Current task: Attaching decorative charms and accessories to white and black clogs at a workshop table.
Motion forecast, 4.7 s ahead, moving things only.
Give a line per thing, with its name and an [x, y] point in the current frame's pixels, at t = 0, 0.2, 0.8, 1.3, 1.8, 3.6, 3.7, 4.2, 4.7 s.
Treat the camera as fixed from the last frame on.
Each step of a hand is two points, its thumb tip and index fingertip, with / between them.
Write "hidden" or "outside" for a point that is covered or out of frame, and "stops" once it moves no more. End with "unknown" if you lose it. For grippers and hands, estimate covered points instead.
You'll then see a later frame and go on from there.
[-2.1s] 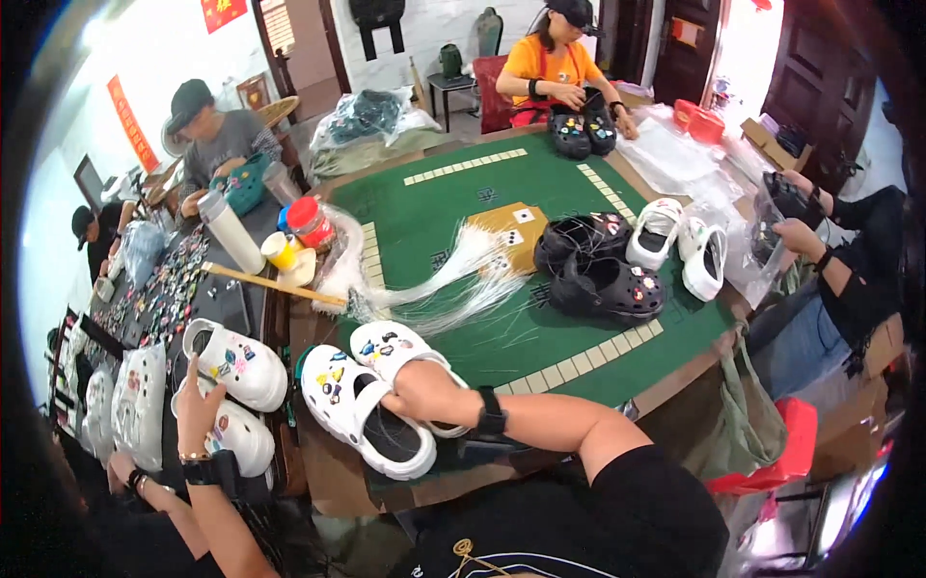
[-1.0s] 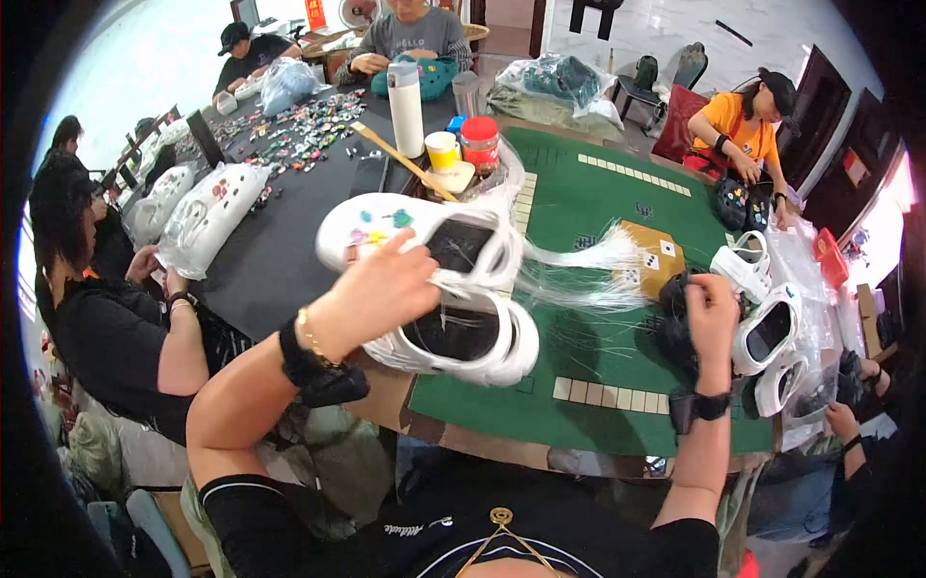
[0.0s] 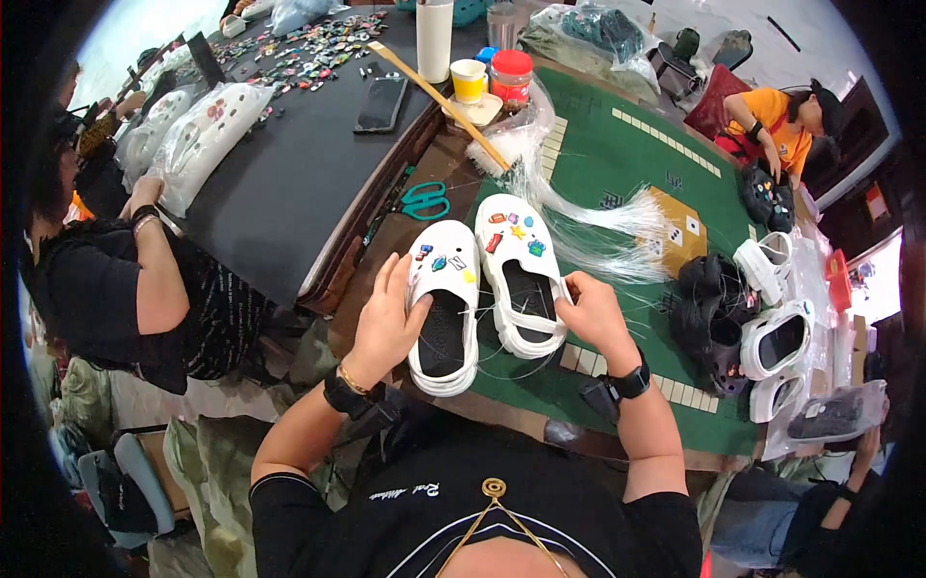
teal-handled scissors: [420, 202] [420, 202] [420, 202] [420, 202] [420, 202] [420, 202] [420, 202] [420, 202] [451, 216]
thin clear plastic tie string: [482, 315] [482, 315] [482, 315] [491, 302] [460, 308] [476, 308] [472, 306] [467, 318] [468, 320]
left hand: [420, 300]/[406, 257] [429, 310]/[427, 258] [478, 393]/[490, 354] [486, 300]/[487, 290] [419, 246]/[426, 266] [446, 330]/[437, 330] [441, 322]/[432, 320] [448, 323]/[440, 321] [457, 329]/[450, 328]
right hand: [561, 298]/[563, 285] [565, 302]/[569, 284] [557, 332]/[563, 320] [557, 331]/[566, 319] [564, 334]/[572, 318] [616, 289]/[618, 285] [615, 282]/[618, 278] [453, 223]/[443, 202] [386, 200]/[384, 169]

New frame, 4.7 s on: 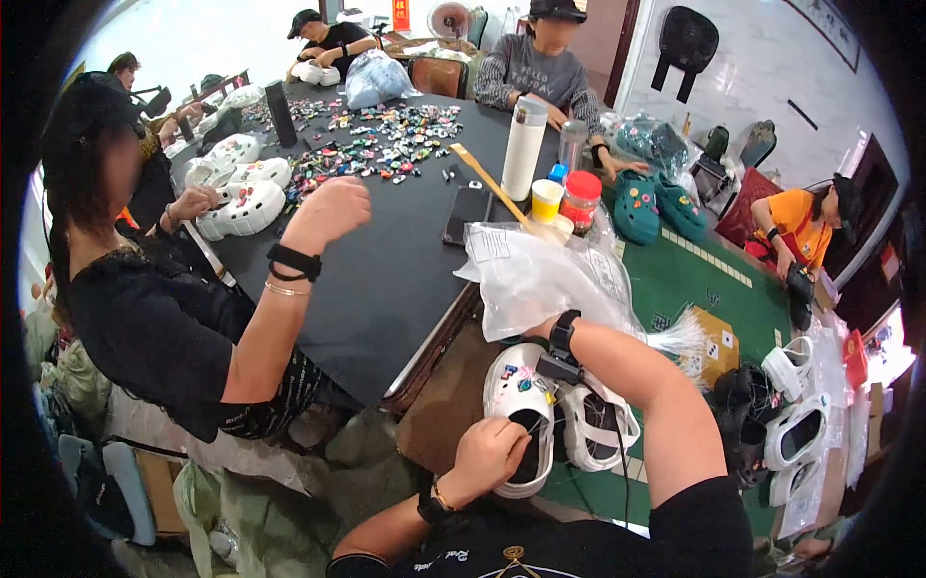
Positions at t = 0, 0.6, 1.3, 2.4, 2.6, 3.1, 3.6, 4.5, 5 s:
teal-handled scissors: [530, 336] [560, 355] [565, 438] [512, 331] [526, 323] stops
translucent plastic bag: [550, 282] [550, 282] [550, 282] [550, 282] [550, 282] [728, 300] [800, 376] [808, 380] [808, 380]
thin clear plastic tie string: [543, 432] [527, 412] [528, 422] hidden hidden hidden hidden hidden hidden
left hand: [528, 439]/[522, 437] [506, 413]/[502, 412] [516, 424]/[511, 422] [390, 519]/[386, 514] [422, 482]/[420, 477] [460, 459]/[459, 458] [479, 464]/[492, 440] [505, 427]/[504, 412] [509, 415]/[509, 403]
right hand: [483, 322]/[479, 290] [576, 382]/[572, 355] [569, 463]/[561, 462] [516, 353]/[525, 340] [559, 374]/[556, 339] [774, 349]/[776, 334] [830, 425]/[846, 427] [647, 399]/[651, 395] [658, 397]/[657, 398]

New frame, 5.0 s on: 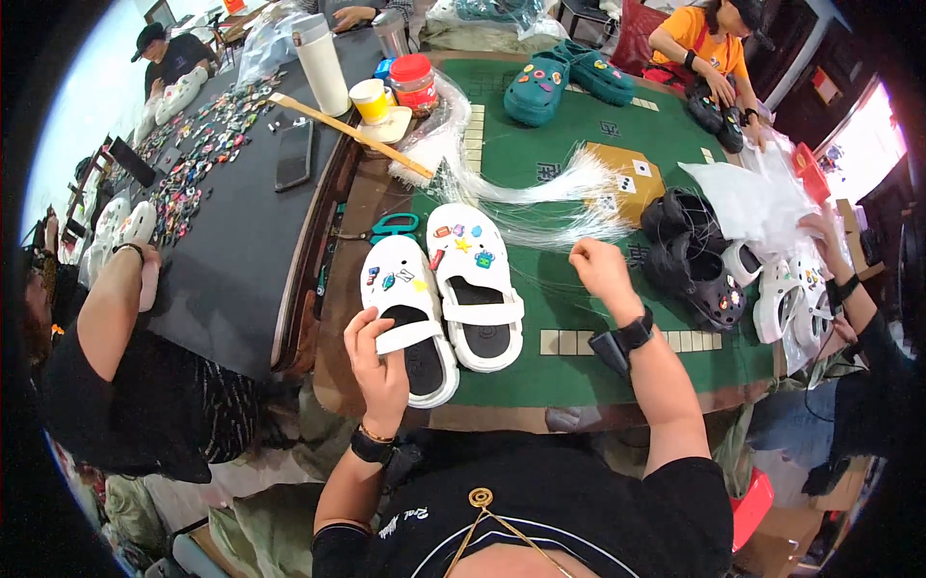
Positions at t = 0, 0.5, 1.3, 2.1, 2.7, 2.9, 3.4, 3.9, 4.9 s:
thin clear plastic tie string: [567, 256] [679, 235] [467, 396] [449, 409] [468, 416] [464, 385] [446, 345] [446, 347] [440, 307]
left hand: [393, 336]/[387, 323] [401, 362]/[375, 338] [445, 419]/[441, 388] [396, 434]/[391, 428] [425, 441]/[422, 430] [419, 407]/[415, 397] [405, 361]/[401, 349] [402, 366]/[399, 350] [360, 309]/[353, 295]
right hand: [576, 255]/[577, 255] [712, 218]/[704, 214] [507, 395]/[493, 391] [512, 392]/[506, 387] [514, 379]/[509, 372] [506, 358]/[499, 353] [510, 352]/[489, 336] [510, 358]/[491, 342] [516, 264]/[509, 252]

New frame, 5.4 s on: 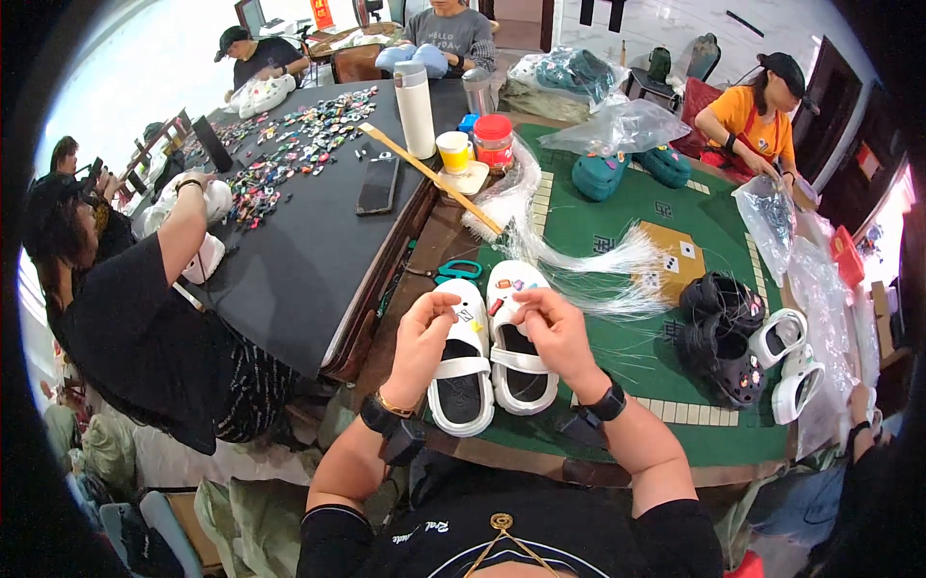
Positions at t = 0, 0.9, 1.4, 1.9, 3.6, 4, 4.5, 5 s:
thin clear plastic tie string: [488, 321] [495, 319] [496, 320] [497, 321] [501, 328] [502, 329] [504, 333] [503, 341]
left hand: [448, 316]/[455, 301] [484, 313]/[483, 318] [486, 315]/[486, 321] [485, 314]/[490, 321] [493, 326]/[498, 329] [495, 329]/[497, 333] [497, 335]/[500, 337] [499, 340]/[499, 344]
right hand: [531, 311]/[519, 292] [513, 323]/[508, 320] [511, 325]/[506, 322] [511, 328]/[506, 325] [513, 329]/[509, 328] [513, 331]/[509, 328] [512, 334]/[508, 333] [508, 339]/[506, 338]

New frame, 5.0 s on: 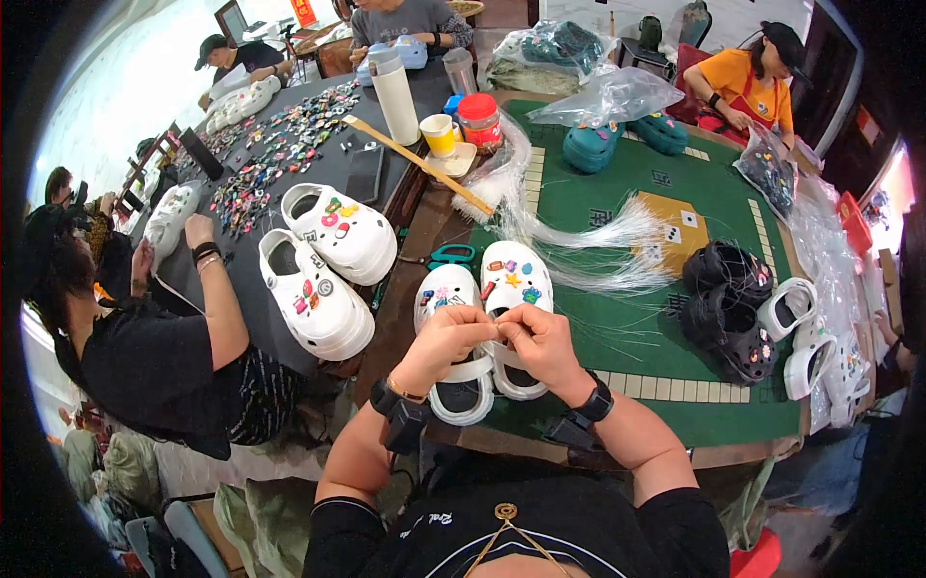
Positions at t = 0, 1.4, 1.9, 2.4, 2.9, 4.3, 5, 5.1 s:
white clog with star and paw charms: [518, 318] [515, 317] [663, 354] [806, 311] stops
white clog with blue and yellow charms: [454, 344] [455, 348] [613, 311] [779, 264] [766, 241] stops
white clog with colorful letter charms: [342, 231] [346, 228] [336, 233] [337, 228] [384, 234] [483, 398] [436, 354] [440, 352]
white clog with pink and round charms: [313, 295] [330, 306] [322, 314] [320, 303] [332, 315] [536, 319] [513, 333] [516, 333]
left hand: [494, 326]/[494, 330] [339, 238]/[315, 205] [311, 236]/[291, 221] [313, 230]/[295, 226] [341, 262]/[336, 230] [475, 398]/[499, 358] [468, 395]/[460, 376] [477, 411]/[468, 393]
right hand: [503, 324]/[501, 323] [494, 372]/[479, 360] [701, 329]/[703, 313] [782, 303]/[794, 282] [764, 295]/[775, 275] [567, 332]/[569, 284] [553, 362]/[556, 334] [555, 379]/[556, 353]

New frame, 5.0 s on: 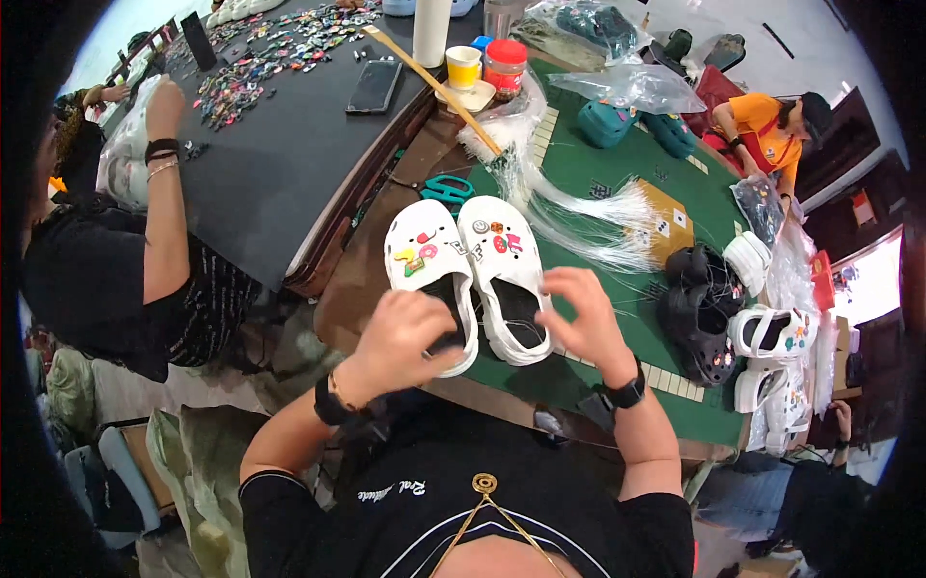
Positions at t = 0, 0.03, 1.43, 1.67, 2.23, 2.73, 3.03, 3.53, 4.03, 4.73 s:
thin clear plastic tie string: hidden hidden [584, 293] [587, 291] [616, 284] [654, 297] [650, 320] [500, 419] [485, 393] [474, 351]
left hand: [449, 334]/[446, 312] [455, 353]/[450, 332] outside/[624, 543] [665, 575]/[647, 544] [497, 363]/[482, 356] [413, 319]/[412, 314] [422, 324]/[422, 312] [459, 434]/[489, 412] [437, 430]/[463, 426] [386, 350]/[416, 330]
right hand: [540, 316]/[547, 288] [540, 334]/[545, 307] [589, 294]/[591, 288] [593, 291]/[596, 290] [624, 285]/[625, 286] [694, 289]/[691, 288] [677, 317]/[678, 317] [526, 415]/[529, 412] [525, 384]/[528, 381] [529, 348]/[531, 348]

